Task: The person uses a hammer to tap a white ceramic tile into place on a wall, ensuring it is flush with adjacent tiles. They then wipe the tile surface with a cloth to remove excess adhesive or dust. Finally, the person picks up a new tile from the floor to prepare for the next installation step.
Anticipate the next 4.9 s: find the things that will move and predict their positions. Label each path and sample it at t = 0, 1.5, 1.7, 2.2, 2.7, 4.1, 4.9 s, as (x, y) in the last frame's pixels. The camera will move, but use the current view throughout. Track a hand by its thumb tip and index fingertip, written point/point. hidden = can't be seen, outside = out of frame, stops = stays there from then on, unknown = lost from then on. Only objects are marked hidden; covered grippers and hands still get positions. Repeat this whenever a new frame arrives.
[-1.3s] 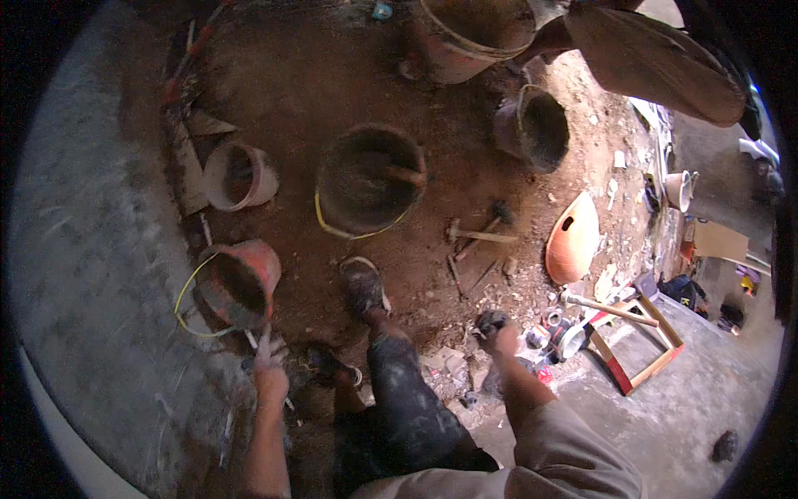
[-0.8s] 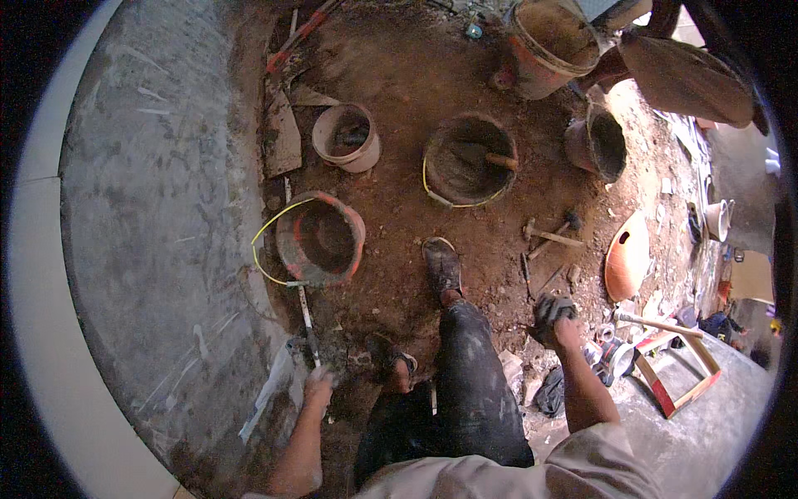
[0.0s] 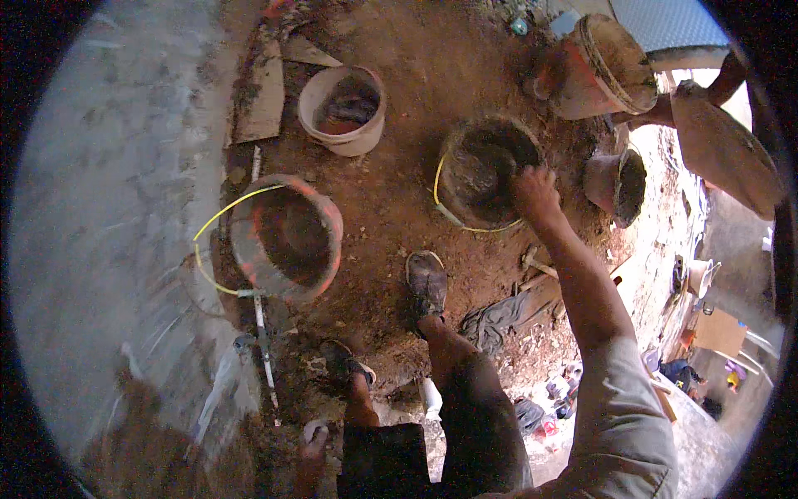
wooden-handled mortar trowel: (506, 182) outside outside outside outside outside hidden
left hand: (324, 428)/(324, 418) outside outside unknown
right hand: (523, 184)/(525, 176) outside outside outside outside outside unknown

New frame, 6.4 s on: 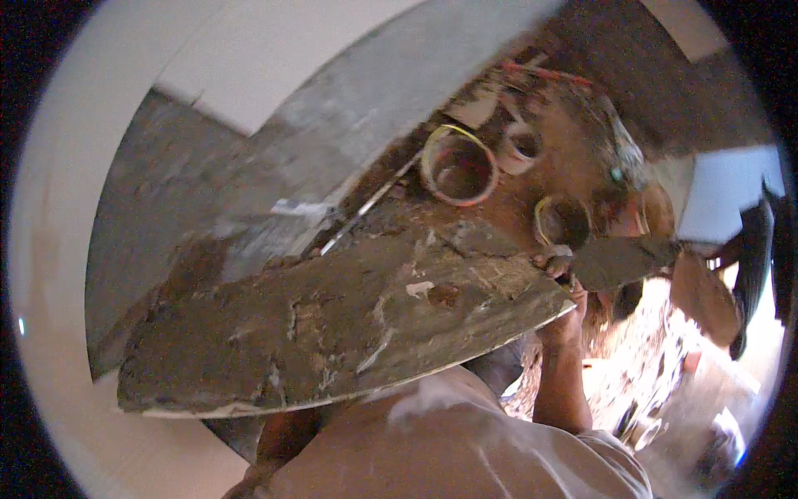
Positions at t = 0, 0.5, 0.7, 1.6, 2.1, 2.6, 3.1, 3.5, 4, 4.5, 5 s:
white ceramic tile with round hole: (349, 327) (400, 243) (421, 226) (422, 190) (418, 196) (413, 201) (419, 198) (428, 195) (426, 188) (428, 188) (430, 202)
wooden-handled mortar trowel: (608, 264) (564, 316) (550, 340) (472, 258) (465, 257) (511, 311) (499, 306) (499, 306) (499, 306) hidden hidden
hammer with pale wooden handle: hidden (533, 308) (533, 308) (533, 308) (533, 308) (533, 308) (516, 294) (473, 240) (459, 211) (455, 213) (445, 214)
left hand: (306, 316)/(317, 306) (411, 202)/(423, 205) (436, 196)/(448, 201) (408, 176)/(406, 177) (405, 225)/(394, 225) (390, 227)/(384, 236) (409, 230)/(402, 244) (411, 234)/(405, 246) (402, 204)/(392, 210) (393, 244)/(395, 254) (408, 248)/(415, 243)
right hand: (557, 278)/(549, 276) (538, 328)/(543, 330) (510, 346)/(521, 341) (450, 268)/(451, 267) (442, 264)/(441, 265) (508, 323)/(513, 326) (511, 296)/(517, 296) (465, 242)/(472, 239) (454, 215)/(460, 215) (454, 203)/(462, 204) (441, 221)/(447, 216)

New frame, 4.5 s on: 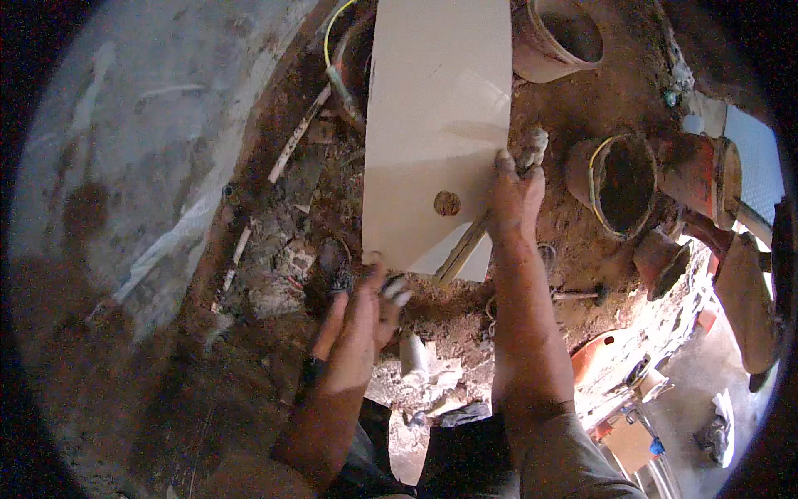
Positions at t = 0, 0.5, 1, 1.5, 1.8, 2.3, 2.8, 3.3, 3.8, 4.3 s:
white ceramic tile with round hole: (439, 119) (445, 145) (456, 154) (458, 152) (455, 151) (452, 155) (451, 154) (450, 153) (447, 156) (441, 143)
hammer with pale wooden handle: (511, 181) (510, 208) (464, 200) (482, 201) (477, 201) (454, 202) (451, 198) (456, 190) (454, 194) (563, 226)
left hand: (377, 255)/(383, 258) (406, 240)/(417, 223) (429, 214)/(440, 200) (431, 216)/(443, 203) (425, 213)/(439, 200) (426, 209)/(440, 197) (426, 209)/(441, 197) (422, 204)/(439, 193) (418, 206)/(436, 195) (405, 227)/(422, 220)
right hand: (505, 156)/(517, 157) (504, 230)/(510, 207) (469, 228)/(469, 208) (473, 229)/(469, 209) (466, 228)/(467, 208) (461, 224)/(461, 205) (461, 222)/(464, 202) (461, 218)/(460, 198) (460, 223)/(456, 202) (547, 245)/(558, 224)

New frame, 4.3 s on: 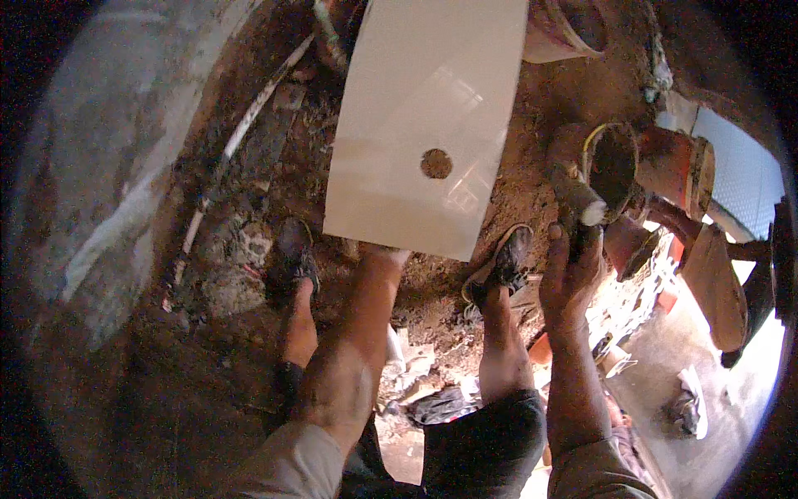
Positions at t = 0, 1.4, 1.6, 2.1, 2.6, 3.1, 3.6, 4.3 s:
white ceramic tile with round hole: (426, 112) (689, 205) (717, 386) hidden hidden hidden hidden hidden
left hand: (380, 203)/(397, 196) (611, 238)/(560, 213) (718, 302)/(688, 265) unknown
right hand: (560, 228)/(570, 207) (620, 424)/(630, 420) outside unknown

